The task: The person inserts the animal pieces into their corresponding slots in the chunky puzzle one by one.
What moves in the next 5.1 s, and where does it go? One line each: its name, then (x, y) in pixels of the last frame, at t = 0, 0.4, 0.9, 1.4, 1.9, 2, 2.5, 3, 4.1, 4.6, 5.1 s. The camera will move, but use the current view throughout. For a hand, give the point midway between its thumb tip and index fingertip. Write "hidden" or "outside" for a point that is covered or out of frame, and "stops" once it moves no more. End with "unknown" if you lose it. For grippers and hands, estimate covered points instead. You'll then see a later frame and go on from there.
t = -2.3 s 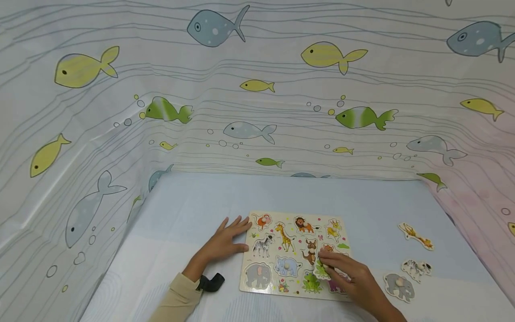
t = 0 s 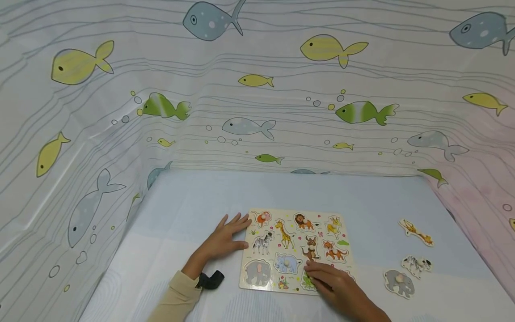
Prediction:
yellow giraffe puzzle piece: (417, 233) (417, 233) (417, 233) (417, 233) (417, 233) (417, 233) (417, 233) (414, 231) (406, 226) (382, 228) (356, 227)
right hand: (305, 280) (304, 281) (337, 256) (406, 232) (424, 224) (423, 224) (419, 228) (414, 230) (407, 219) (379, 221) (353, 220)

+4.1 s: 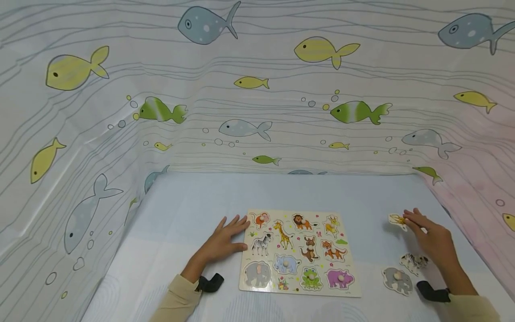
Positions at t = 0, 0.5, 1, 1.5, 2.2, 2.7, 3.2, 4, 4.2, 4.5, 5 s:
yellow giraffe puzzle piece: (402, 222) (378, 224) (353, 223) (328, 224) (300, 226) (289, 231) (285, 234) stops
right hand: (404, 216) (376, 219) (350, 219) (325, 217) (297, 221) (286, 226) (278, 230) (276, 236) stops

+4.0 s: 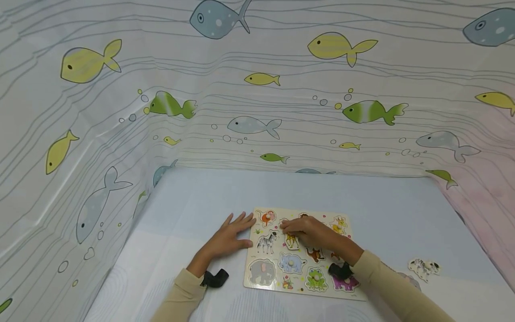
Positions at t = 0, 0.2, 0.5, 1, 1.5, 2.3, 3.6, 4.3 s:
right hand: (282, 235) (282, 234) (283, 234) (281, 235) (289, 223) (380, 230) (435, 258) (428, 260)

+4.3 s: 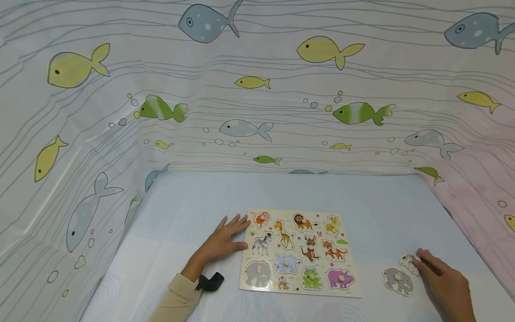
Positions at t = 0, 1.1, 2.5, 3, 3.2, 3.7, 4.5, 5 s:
striped zebra puzzle piece: (412, 263) (410, 259) (348, 237) (334, 234) (329, 233) (318, 232) (303, 234) (293, 231)
right hand: (418, 256) (411, 251) (345, 230) (330, 228) (327, 227) (314, 227) (298, 229) (288, 226)

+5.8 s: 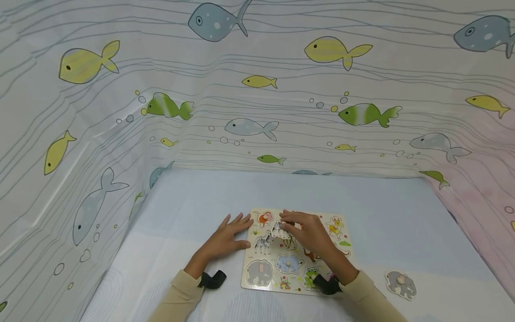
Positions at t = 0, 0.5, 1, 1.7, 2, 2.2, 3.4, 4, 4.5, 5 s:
striped zebra puzzle piece: (281, 230) (274, 232) (267, 236) (263, 243) stops
right hand: (276, 225) (268, 228) (262, 232) (258, 236) (258, 238) (257, 239) (256, 240) (256, 240) (260, 237) (305, 237)

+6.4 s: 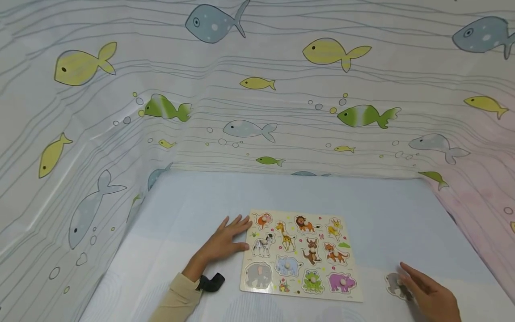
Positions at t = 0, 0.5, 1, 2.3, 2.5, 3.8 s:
gray elephant puzzle piece: (398, 285) (399, 285) (398, 285) (380, 270) (369, 267) (295, 263)
right hand: (400, 273) (395, 279) (393, 280) (374, 268) (363, 263) (287, 261)

